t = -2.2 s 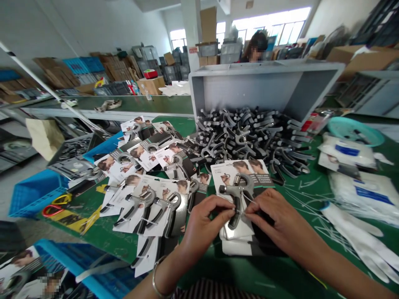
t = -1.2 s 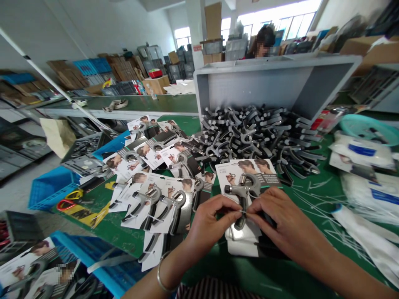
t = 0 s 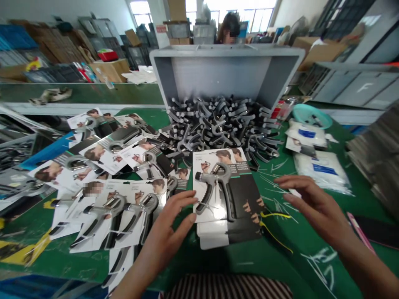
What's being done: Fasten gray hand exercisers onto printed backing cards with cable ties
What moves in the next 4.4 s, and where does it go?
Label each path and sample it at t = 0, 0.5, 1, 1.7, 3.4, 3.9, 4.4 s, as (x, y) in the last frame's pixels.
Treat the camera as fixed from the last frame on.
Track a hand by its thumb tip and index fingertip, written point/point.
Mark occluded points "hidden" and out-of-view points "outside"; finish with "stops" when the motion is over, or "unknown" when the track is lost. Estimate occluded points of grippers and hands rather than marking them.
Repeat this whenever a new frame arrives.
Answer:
gray hand exerciser: (216, 183) (214, 187) (217, 188) (216, 186) hidden (40, 292) hidden
printed backing card: (223, 189) (215, 192) (218, 194) (216, 193) hidden (40, 294) hidden
yellow and black cutting pliers: (268, 223) (266, 218) (295, 194) (238, 187) hidden outside outside
left hand: (193, 210)/(195, 198) (203, 194)/(194, 176) (204, 192)/(197, 182) (203, 192)/(198, 183) unknown
right hand: (276, 204)/(272, 195) (278, 227)/(271, 217) (290, 199)/(273, 182) (252, 192)/(240, 182) unknown

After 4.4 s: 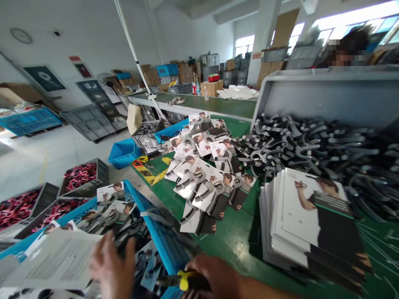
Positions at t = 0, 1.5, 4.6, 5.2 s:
yellow and black cutting pliers: (186, 281) outside stops
printed backing card: (321, 216) (302, 204) (265, 200) (281, 203)
stack of printed backing cards: (309, 237) (311, 242) (336, 227) (336, 227)
left hand: (133, 241)/(109, 230) (285, 193)/(273, 183) (245, 180)/(250, 182) (273, 190)/(268, 186)
right hand: outside/(185, 276) (357, 261)/(359, 269) (264, 193)/(262, 194) (366, 227)/(365, 229)

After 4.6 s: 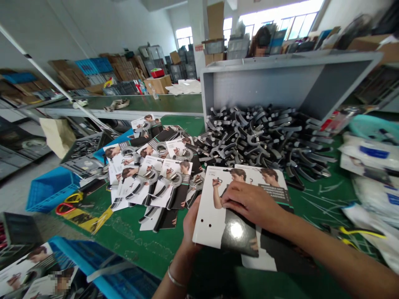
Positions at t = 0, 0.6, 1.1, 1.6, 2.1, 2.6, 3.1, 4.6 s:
printed backing card: (228, 209) (243, 207) (250, 205) (251, 200) (251, 200) (251, 200) (250, 217) (248, 221)
gray hand exerciser: hidden (303, 192) (311, 231) stops
white cable tie: hidden hidden hidden (337, 277) (261, 217) (287, 208) (237, 177) hidden
left hand: (203, 194)/(211, 191) (231, 199)/(228, 191) (223, 219)/(225, 220) outside/(343, 279) (253, 239)/(259, 243) (222, 223)/(209, 210) (210, 198)/(211, 199) (220, 209)/(219, 199)
right hand: (224, 204)/(223, 205) (308, 197)/(307, 198) (315, 235)/(313, 236) outside (263, 234)/(262, 236) (274, 218)/(268, 221) (228, 184)/(228, 189) (225, 195)/(220, 199)

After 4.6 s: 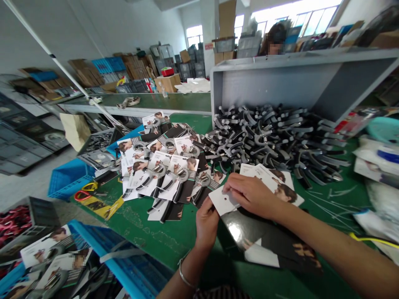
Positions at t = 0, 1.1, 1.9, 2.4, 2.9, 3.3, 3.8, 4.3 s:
printed backing card: (252, 218) (263, 202) (285, 218) (285, 218) (285, 218) (285, 218) (285, 218) (279, 216)
gray hand exerciser: hidden hidden (257, 176) (269, 199) (275, 209) (273, 224) (273, 224) (266, 203)
left hand: (226, 204)/(224, 194) (248, 213)/(237, 197) (244, 181)/(249, 164) (254, 195)/(256, 188) (262, 209)/(265, 199) (236, 219)/(232, 211) (232, 207)/(232, 197) (270, 193)/(272, 191)
right hand: (232, 190)/(227, 194) (292, 170)/(295, 173) (298, 197)/(276, 198) (310, 215)/(297, 212) (328, 240)/(309, 230) (322, 259)/(313, 235) (307, 222)/(296, 209) (277, 221)/(274, 224)

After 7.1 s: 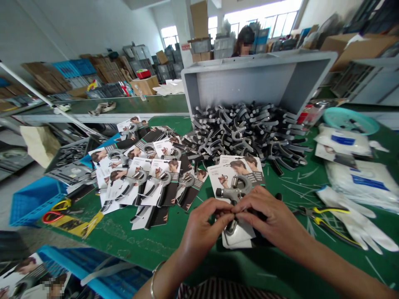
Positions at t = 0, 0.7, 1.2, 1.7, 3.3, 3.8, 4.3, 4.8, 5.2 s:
yellow and black cutting pliers: (319, 217) (319, 217) (319, 217) (319, 217) (324, 212) (322, 212) (339, 186) (234, 215) (241, 213)
printed backing card: (238, 202) (239, 202) (237, 201) (239, 202) (244, 196) (234, 199) (222, 196) (201, 184) (214, 181)
gray hand exerciser: (238, 194) (239, 193) (238, 193) (239, 192) (240, 189) (235, 193) (221, 192) (202, 185) (216, 185)
left hand: (231, 218)/(233, 215) (231, 219)/(233, 216) (230, 217)/(232, 215) (229, 216)/(231, 217) (225, 209)/(221, 194) (222, 204)/(214, 180) (205, 196)/(207, 187) (193, 199)/(191, 180) (204, 201)/(203, 184)
right hand: (239, 213)/(237, 214) (244, 217)/(248, 225) (244, 216)/(249, 223) (237, 216)/(239, 218) (301, 219)/(291, 200) (324, 215)/(315, 207) (334, 187)/(306, 190) (247, 221)/(230, 207) (253, 218)/(241, 220)

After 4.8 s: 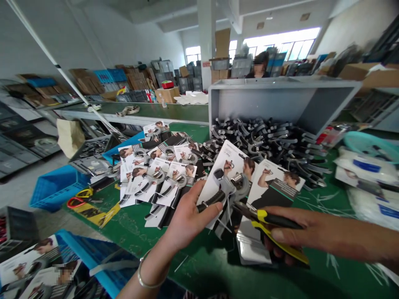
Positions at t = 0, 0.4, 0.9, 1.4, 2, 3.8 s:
yellow and black cutting pliers: (264, 222) (274, 217) (280, 215) (281, 213) (260, 221) (214, 282)
printed backing card: (228, 189) (241, 189) (244, 189) (247, 186) (233, 193) hidden
gray hand exerciser: (230, 191) (245, 192) (247, 192) (250, 191) (238, 189) hidden
left hand: (220, 202)/(218, 185) (232, 206)/(231, 190) (236, 204)/(228, 185) (242, 208)/(239, 189) (227, 194)/(223, 186) unknown
right hand: (275, 231)/(252, 217) (286, 226)/(269, 229) (292, 229)/(283, 231) (287, 223)/(286, 231) (271, 229)/(265, 225) outside/(214, 291)

